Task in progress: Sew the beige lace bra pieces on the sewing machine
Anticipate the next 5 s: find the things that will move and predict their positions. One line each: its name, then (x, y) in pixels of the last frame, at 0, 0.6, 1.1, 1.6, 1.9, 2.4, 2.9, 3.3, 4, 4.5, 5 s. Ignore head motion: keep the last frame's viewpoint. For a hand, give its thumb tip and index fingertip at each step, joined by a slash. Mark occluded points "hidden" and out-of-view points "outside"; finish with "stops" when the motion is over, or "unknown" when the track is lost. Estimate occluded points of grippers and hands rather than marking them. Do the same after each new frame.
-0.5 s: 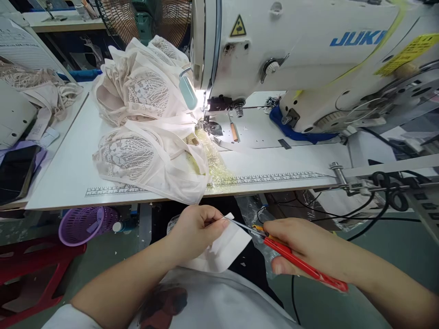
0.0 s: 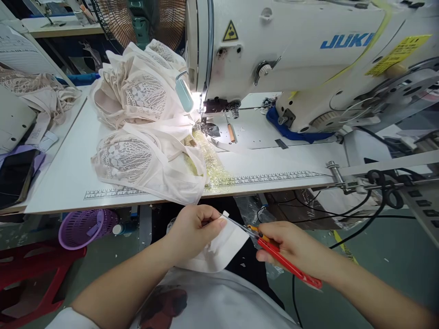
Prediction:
red and yellow handled scissors: (269, 245) (271, 243) (265, 227) (250, 224) (254, 226) (256, 223) (239, 231) (217, 202) (194, 190) (196, 210) (197, 214)
beige lace bra piece: (219, 247) (220, 248) (213, 245) (203, 241) (207, 243) (217, 250) (199, 243) (172, 227) (168, 213) (175, 205) (176, 204)
beige lace bra piece: (148, 163) (148, 163) (148, 163) (148, 163) (148, 163) (148, 163) (120, 147) (127, 159) stops
left hand: (224, 221)/(215, 234) (228, 224)/(219, 234) (227, 219)/(222, 226) (215, 218)/(211, 221) (219, 222)/(212, 226) (233, 228)/(229, 216) (154, 168)/(151, 166) (169, 211)/(182, 198) (166, 199)/(168, 198) (163, 203)/(168, 197) (161, 203)/(167, 199)
right hand: (250, 253)/(277, 248) (252, 257)/(280, 245) (239, 239)/(247, 231) (227, 226)/(233, 227) (232, 229)/(238, 229) (234, 228)/(240, 226) (227, 230)/(227, 232) (198, 204)/(194, 205) (201, 186)/(201, 194) (199, 198)/(195, 201) (204, 202)/(196, 203)

